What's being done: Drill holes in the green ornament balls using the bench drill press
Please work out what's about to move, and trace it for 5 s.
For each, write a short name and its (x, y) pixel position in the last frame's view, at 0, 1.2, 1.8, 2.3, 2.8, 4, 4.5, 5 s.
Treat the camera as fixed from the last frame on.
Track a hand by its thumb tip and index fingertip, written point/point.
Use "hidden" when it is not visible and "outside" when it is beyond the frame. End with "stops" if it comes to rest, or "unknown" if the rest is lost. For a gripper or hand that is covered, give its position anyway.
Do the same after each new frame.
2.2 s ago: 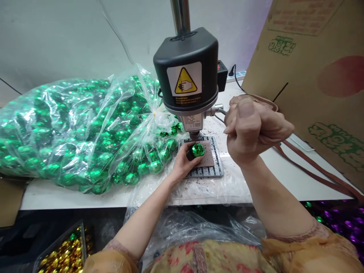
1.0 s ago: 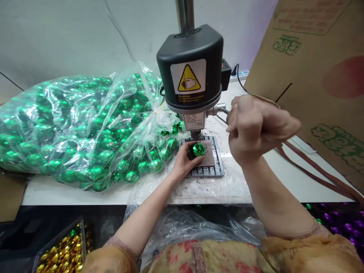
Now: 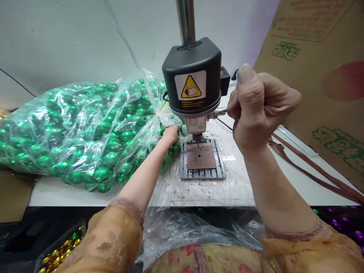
green ornament ball: hidden (198, 150) (200, 152) (201, 152) (200, 153) (207, 193) hidden hidden
metal drill press lever: (229, 106) (231, 109) (226, 115) (225, 117) (224, 118) (228, 112) (227, 109) (228, 108)
left hand: (183, 132)/(182, 128) (199, 152)/(194, 140) (204, 159)/(198, 146) (204, 159)/(198, 146) (204, 159)/(199, 146) (212, 201)/(206, 184) (183, 134)/(185, 133) unknown
right hand: (241, 70)/(233, 114) (243, 67)/(235, 112) (242, 93)/(234, 128) (239, 111)/(234, 139) (233, 120)/(236, 144) (239, 72)/(232, 115) (240, 77)/(232, 117) (240, 77)/(233, 117)

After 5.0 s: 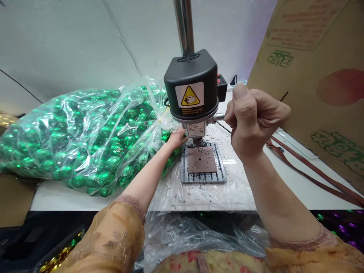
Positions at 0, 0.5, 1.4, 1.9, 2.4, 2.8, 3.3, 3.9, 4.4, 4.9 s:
green ornament ball: hidden (182, 150) (192, 155) (201, 154) (203, 156) (202, 156) (201, 157) (199, 159) (212, 232) hidden
metal drill press lever: (225, 114) (224, 115) (227, 116) (228, 116) (226, 121) (225, 123) (223, 125) (225, 117) (224, 116) (226, 113)
right hand: (234, 87)/(230, 122) (234, 87)/(229, 123) (238, 89)/(229, 123) (237, 90)/(229, 125) (237, 103)/(230, 134) (235, 117)/(233, 142) (228, 129)/(232, 150) (232, 88)/(228, 125) (234, 83)/(230, 121) (232, 84)/(229, 121)

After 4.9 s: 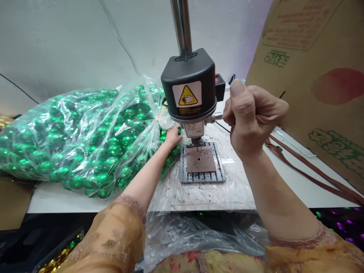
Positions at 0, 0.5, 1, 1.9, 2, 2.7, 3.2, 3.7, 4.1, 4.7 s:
green ornament ball: hidden (191, 151) (198, 155) (200, 156) (200, 156) (200, 156) (208, 199) hidden hidden hidden
large tied plastic bag of green balls: (92, 142) (92, 142) (92, 142) (92, 142) (92, 142) (92, 142) (92, 142) (92, 142) (92, 142) (25, 186)
open clear plastic bag: (202, 230) (202, 230) (202, 230) (202, 230) (202, 230) (202, 230) (202, 230) (204, 242) (202, 235) (201, 227)
metal drill press lever: (224, 113) (224, 116) (225, 117) (220, 122) (221, 123) (222, 126) (227, 118) (233, 124) (228, 122) (225, 122)
left hand: (184, 132)/(183, 128) (192, 153)/(187, 144) (202, 160)/(196, 147) (204, 162)/(197, 149) (204, 162)/(197, 149) (204, 162)/(197, 150) (211, 209)/(202, 192) (203, 233)/(200, 237) unknown
right hand: (230, 84)/(227, 121) (233, 86)/(228, 123) (233, 86)/(227, 122) (233, 119)/(232, 145) (232, 121)/(232, 146) (222, 137)/(232, 156) (227, 75)/(228, 113) (249, 84)/(231, 116) (233, 77)/(225, 115) (229, 80)/(226, 115)

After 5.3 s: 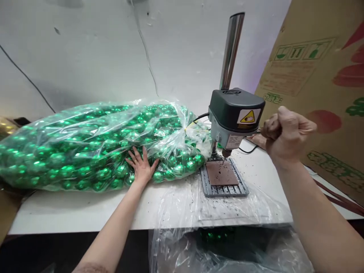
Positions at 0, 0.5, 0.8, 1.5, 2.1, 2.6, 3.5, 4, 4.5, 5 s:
large tied plastic bag of green balls: (111, 146) (114, 146) (117, 147) (112, 150) (117, 149) (122, 153) stops
metal drill press lever: (259, 132) (258, 132) (259, 130) (263, 129) (263, 128) (262, 128) (276, 123) hidden hidden hidden
left hand: (158, 158)/(143, 147) (148, 157)/(142, 149) (204, 170)/(209, 158) (171, 183)/(180, 179) (200, 162)/(200, 151) (189, 175)/(194, 168) unknown
right hand: (279, 109)/(274, 131) (279, 108)/(275, 131) (280, 108)/(275, 131) (279, 110)/(273, 131) (279, 109)/(272, 130) (280, 110)/(272, 130) (281, 108)/(275, 131) (287, 102)/(285, 127) (275, 105)/(279, 127) (277, 108)/(266, 130)

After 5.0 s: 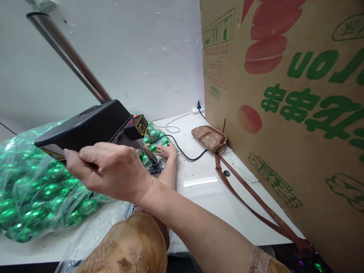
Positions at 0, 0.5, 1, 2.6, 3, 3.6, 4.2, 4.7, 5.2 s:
green ornament ball: hidden hidden hidden hidden (188, 194) (121, 212) (121, 215) (118, 219) (107, 214)
green ornament ball: hidden hidden hidden hidden (190, 228) hidden hidden hidden (85, 233)
metal drill press lever: hidden hidden hidden (83, 172) (88, 176) (91, 177) (90, 178) stops
left hand: (167, 144)/(162, 145) (169, 143)/(169, 140) (174, 144)/(169, 136) unknown
right hand: (66, 154)/(92, 174) (64, 155)/(82, 173) (65, 156)/(73, 170) (67, 159)/(95, 179) (72, 158)/(98, 177) (79, 160)/(94, 180) (72, 161)/(91, 183) (73, 161)/(93, 182) (76, 158)/(96, 178)

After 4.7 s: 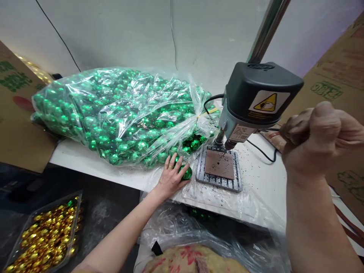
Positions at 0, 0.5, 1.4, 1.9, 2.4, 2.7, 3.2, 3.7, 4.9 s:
green ornament ball: (186, 172) (192, 166) (215, 156) (216, 156) (219, 158) (220, 157) (218, 154) (218, 154) (221, 158)
metal drill press lever: (277, 130) (285, 128) (299, 123) (298, 125) (296, 120) (295, 117) (293, 119) (294, 119) (281, 129)
left hand: (187, 177)/(188, 166) (194, 173)/(198, 168) (218, 154)/(213, 148) (221, 158)/(216, 149) (224, 162)/(219, 147) (225, 162)/(221, 149) (222, 155)/(217, 145) (222, 157)/(218, 147) (226, 165)/(222, 152)
right hand: (321, 106)/(295, 135) (320, 104)/(294, 132) (329, 100)/(297, 132) (326, 101)/(298, 131) (352, 69)/(301, 112) outside/(303, 103) outside/(299, 102) (359, 58)/(297, 103) (308, 126)/(287, 153)

